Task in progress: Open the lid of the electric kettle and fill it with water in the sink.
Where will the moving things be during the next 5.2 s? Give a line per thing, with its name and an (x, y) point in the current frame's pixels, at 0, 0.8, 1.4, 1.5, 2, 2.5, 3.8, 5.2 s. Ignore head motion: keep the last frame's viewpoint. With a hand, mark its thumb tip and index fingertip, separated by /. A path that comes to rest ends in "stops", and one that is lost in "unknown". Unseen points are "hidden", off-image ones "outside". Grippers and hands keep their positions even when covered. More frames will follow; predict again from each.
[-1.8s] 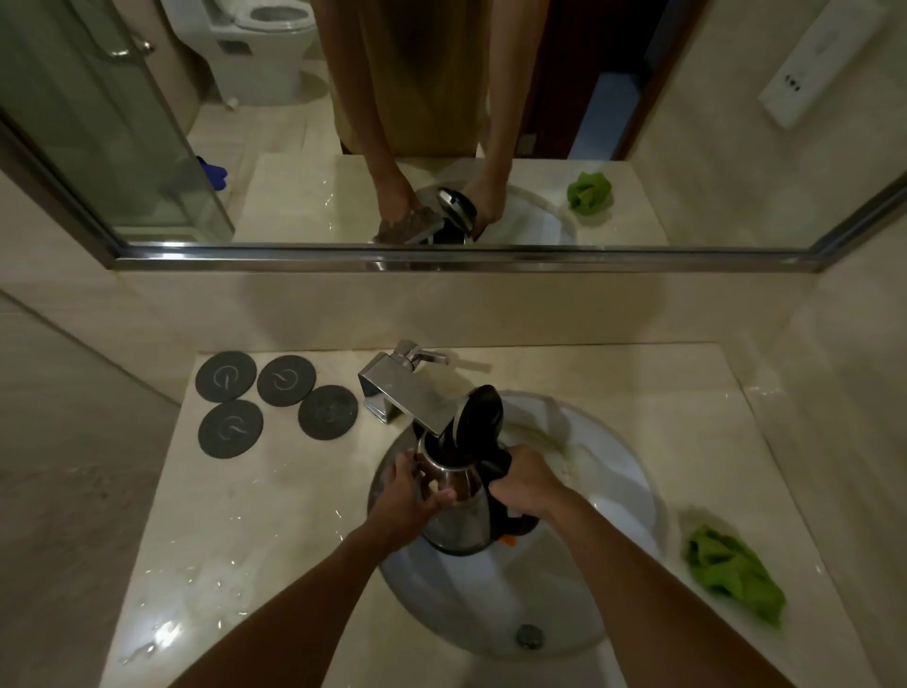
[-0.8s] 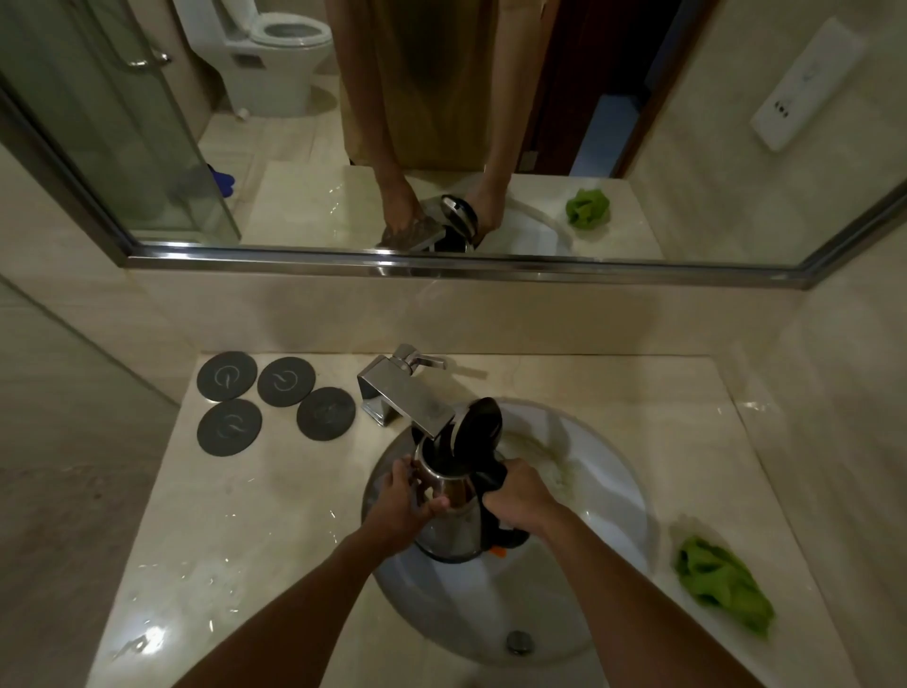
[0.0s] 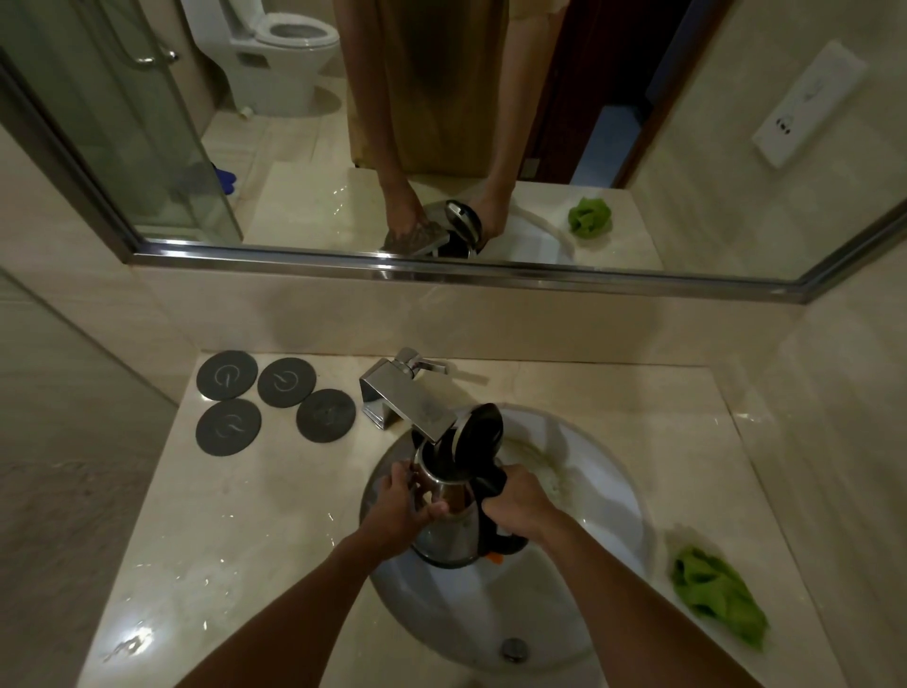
left hand: (456, 508)/(419, 463) (448, 508)/(418, 466) (448, 508)/(418, 463) (446, 510)/(419, 463) (445, 514)/(415, 464) (448, 513)/(421, 438) (450, 507)/(417, 440) (446, 510)/(415, 443)
right hand: (481, 505)/(482, 491) (481, 504)/(482, 494) (480, 507)/(484, 492) (483, 509)/(486, 493) (487, 504)/(485, 497) (503, 496)/(494, 488) (499, 489)/(493, 485) (500, 484)/(491, 479)

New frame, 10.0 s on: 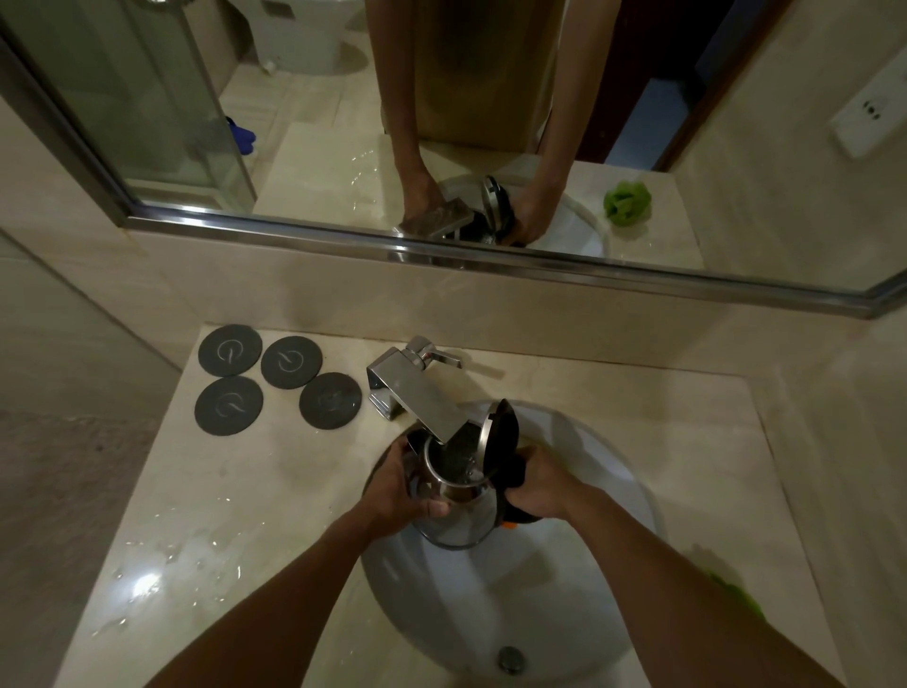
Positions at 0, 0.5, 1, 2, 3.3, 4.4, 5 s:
right hand: (509, 488)/(499, 485) (511, 490)/(504, 488) (506, 491)/(498, 485) (509, 490)/(501, 480) (508, 489)/(501, 470) (506, 485)/(500, 461) unknown

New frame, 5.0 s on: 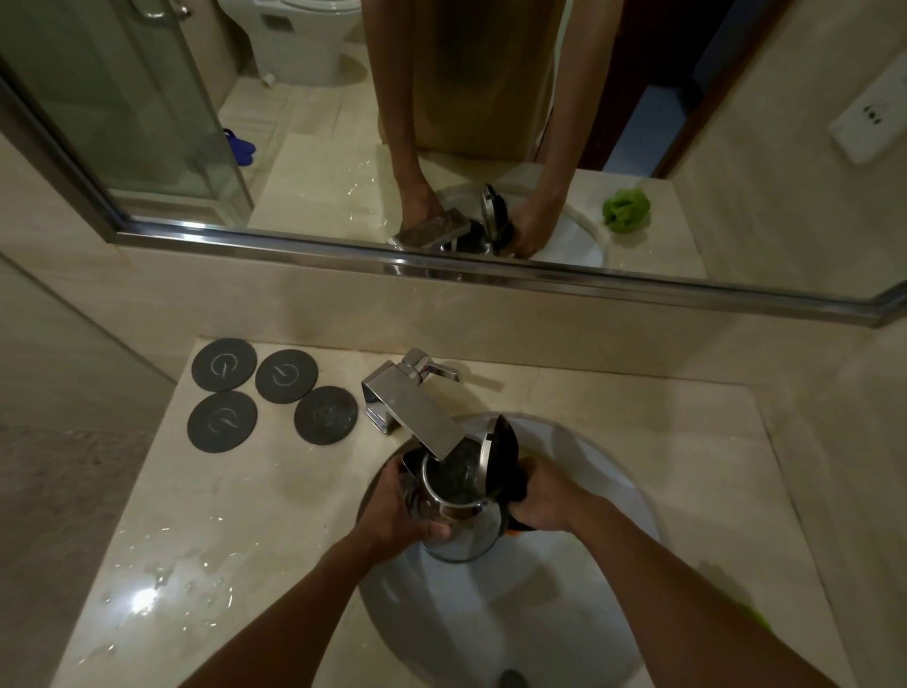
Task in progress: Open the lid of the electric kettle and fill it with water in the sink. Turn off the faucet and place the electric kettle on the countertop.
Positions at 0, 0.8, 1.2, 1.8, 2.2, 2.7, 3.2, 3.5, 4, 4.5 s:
stainless steel electric kettle: (461, 501) (462, 501) (461, 502) (475, 514) (486, 531) (438, 560) (315, 585) (304, 576) (294, 596) (294, 596)
left hand: (451, 530)/(419, 453) (451, 532)/(419, 452) (452, 531)/(422, 448) (467, 534)/(451, 456) (490, 577)/(462, 474) (451, 663)/(402, 548) outside/(232, 569) outside/(207, 563) outside/(209, 553) (220, 644)/(196, 533)

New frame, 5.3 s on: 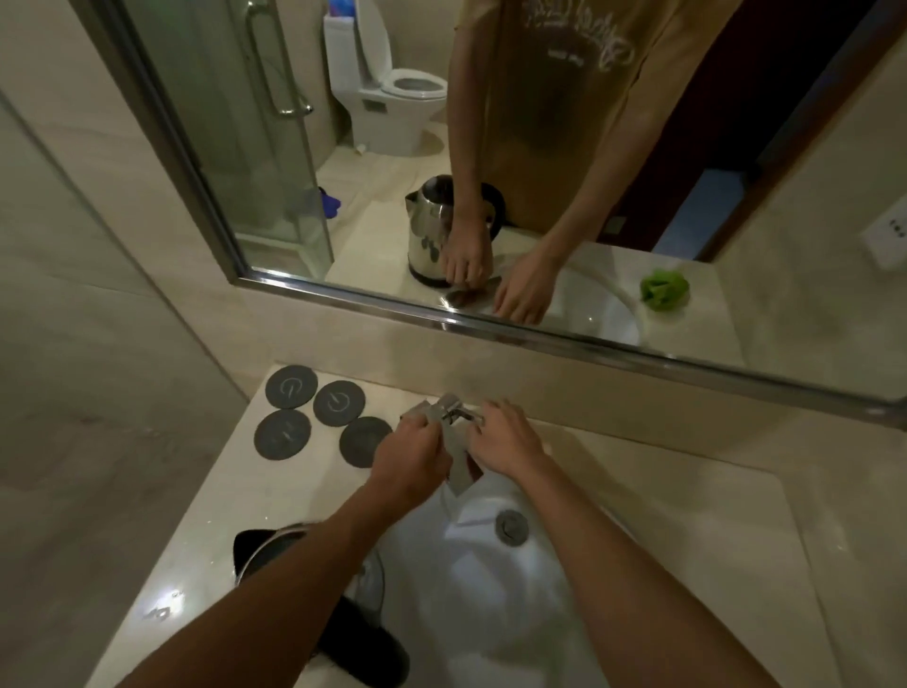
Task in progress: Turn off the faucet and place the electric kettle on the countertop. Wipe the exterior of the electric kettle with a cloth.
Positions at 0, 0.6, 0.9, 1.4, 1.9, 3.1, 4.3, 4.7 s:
stainless steel electric kettle: (323, 596) (323, 596) (323, 596) (323, 596) (323, 596) (314, 573) (280, 612) (281, 605)
green cloth: outside outside outside outside (686, 649) (441, 650) (333, 657) (317, 674)
left hand: (447, 445)/(437, 443) (484, 465)/(473, 468) (607, 601)/(604, 602) outside (683, 624)/(667, 638) (361, 633)/outside (206, 682)/outside (211, 667)/outside
right hand: (474, 422)/(479, 413) (497, 471)/(497, 481) (639, 643)/(640, 637) outside (726, 671)/outside (479, 575)/(478, 599) (320, 670)/(331, 617) (311, 650)/(309, 656)

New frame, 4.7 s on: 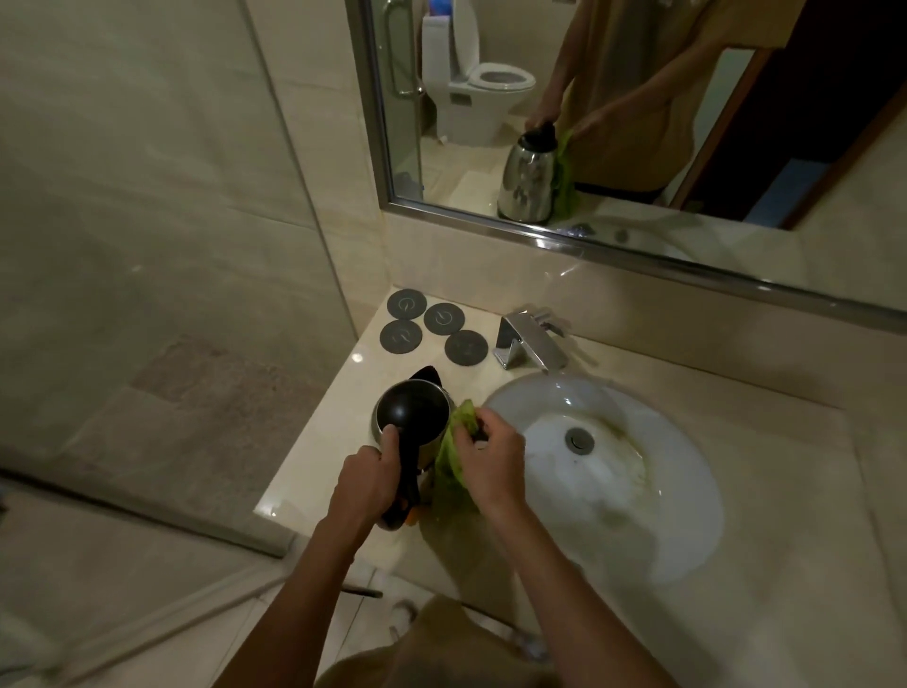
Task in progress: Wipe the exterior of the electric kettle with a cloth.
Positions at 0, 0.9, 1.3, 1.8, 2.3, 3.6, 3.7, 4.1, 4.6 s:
green cloth: (455, 445) (455, 416) (455, 401) (458, 411) (467, 439) (462, 455) (448, 459) (435, 473) (461, 424)
left hand: (392, 424)/(395, 472) (391, 394)/(384, 405) (392, 395)/(384, 404) stops
right hand: (458, 419)/(455, 423) (458, 419)/(454, 405) (454, 417)/(449, 389) (462, 430)/(458, 400) (475, 439)/(467, 430) (456, 464)/(444, 459) (441, 459)/(443, 453) (430, 460)/(449, 453) (453, 405)/(459, 411)

